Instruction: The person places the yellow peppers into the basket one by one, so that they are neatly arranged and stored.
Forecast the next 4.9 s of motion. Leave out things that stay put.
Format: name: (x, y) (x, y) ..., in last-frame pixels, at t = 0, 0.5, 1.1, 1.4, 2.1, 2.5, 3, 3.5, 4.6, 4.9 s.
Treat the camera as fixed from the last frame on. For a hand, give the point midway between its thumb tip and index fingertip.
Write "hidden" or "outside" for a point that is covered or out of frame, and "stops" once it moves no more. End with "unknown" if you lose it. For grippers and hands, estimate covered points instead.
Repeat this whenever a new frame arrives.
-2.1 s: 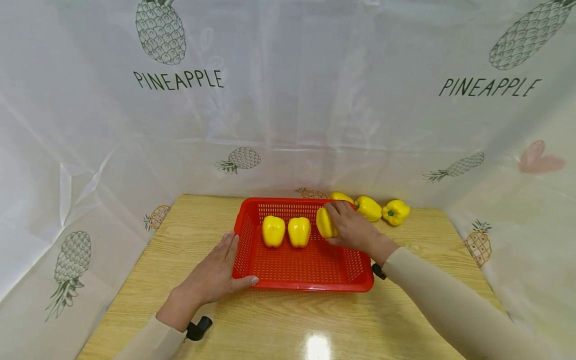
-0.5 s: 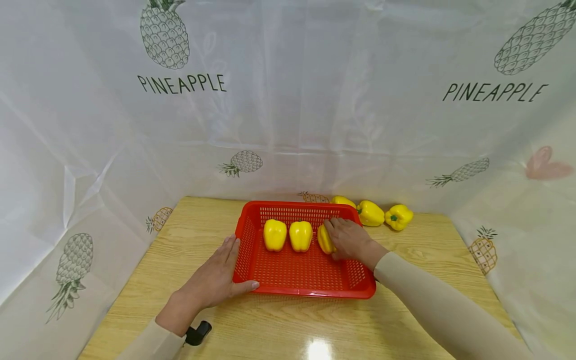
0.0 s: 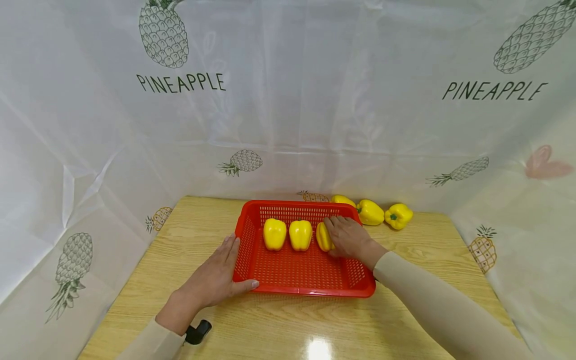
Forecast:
right hand: (329, 239) (329, 239) (330, 239) (331, 240) (328, 239) (329, 236) (353, 220) (393, 213) (403, 217) (404, 218)

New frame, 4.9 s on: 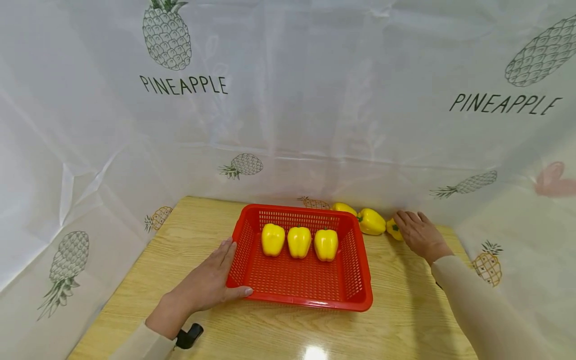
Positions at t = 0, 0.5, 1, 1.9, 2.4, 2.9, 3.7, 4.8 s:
yellow bell pepper: (394, 229) (399, 231) (406, 241) (403, 257) (405, 264) (402, 263) (398, 250) (358, 229)
right hand: (406, 228) (411, 234) (415, 246) (410, 263) (415, 267) (410, 265) (407, 255) (364, 233)

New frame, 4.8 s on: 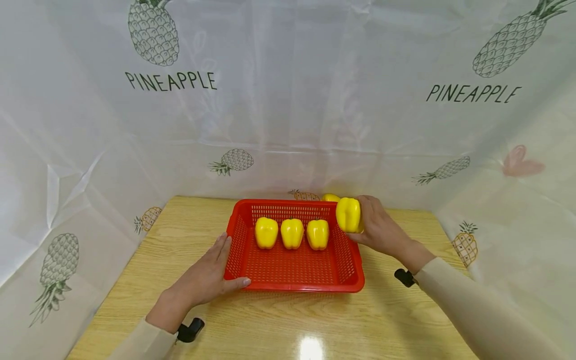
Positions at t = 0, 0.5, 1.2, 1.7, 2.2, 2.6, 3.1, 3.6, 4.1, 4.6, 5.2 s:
yellow bell pepper: (348, 215) (317, 216) (271, 243) (263, 254) (259, 261) (259, 263) (258, 265) (257, 264) (262, 264) stops
right hand: (353, 220) (321, 220) (274, 248) (266, 260) (261, 266) (258, 266) (259, 268) (259, 266) (269, 251) (307, 214) (359, 201)

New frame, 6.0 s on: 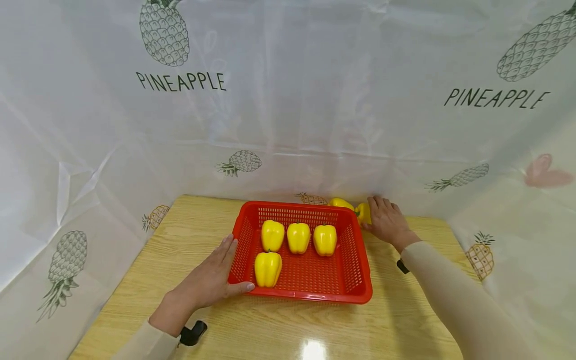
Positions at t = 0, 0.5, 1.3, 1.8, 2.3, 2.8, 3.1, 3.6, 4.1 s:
yellow bell pepper: (364, 214) (362, 214) (368, 221) (384, 230) (397, 239) (399, 244) (398, 243) (397, 242) (396, 236)
right hand: (370, 214) (366, 216) (376, 222) (392, 234) (405, 246) (408, 244) (402, 245) (403, 244) (402, 239)

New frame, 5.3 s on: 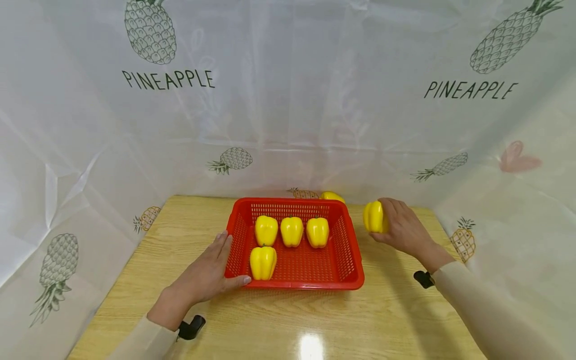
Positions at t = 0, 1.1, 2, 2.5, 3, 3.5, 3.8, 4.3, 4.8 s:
yellow bell pepper: (374, 217) (310, 232) (291, 255) (291, 259) stops
right hand: (380, 220) (313, 235) (292, 260) (291, 265) (289, 262) (287, 264) (289, 262) (289, 258) (290, 256)

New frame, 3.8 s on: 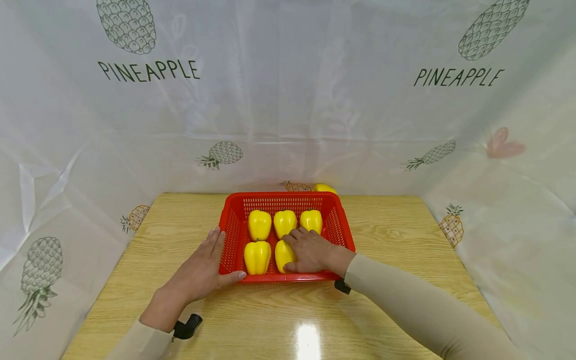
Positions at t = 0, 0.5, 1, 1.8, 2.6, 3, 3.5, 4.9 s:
right hand: (283, 256) (283, 253) (284, 250) (306, 235) (348, 206) (358, 197) (353, 195) (331, 195)

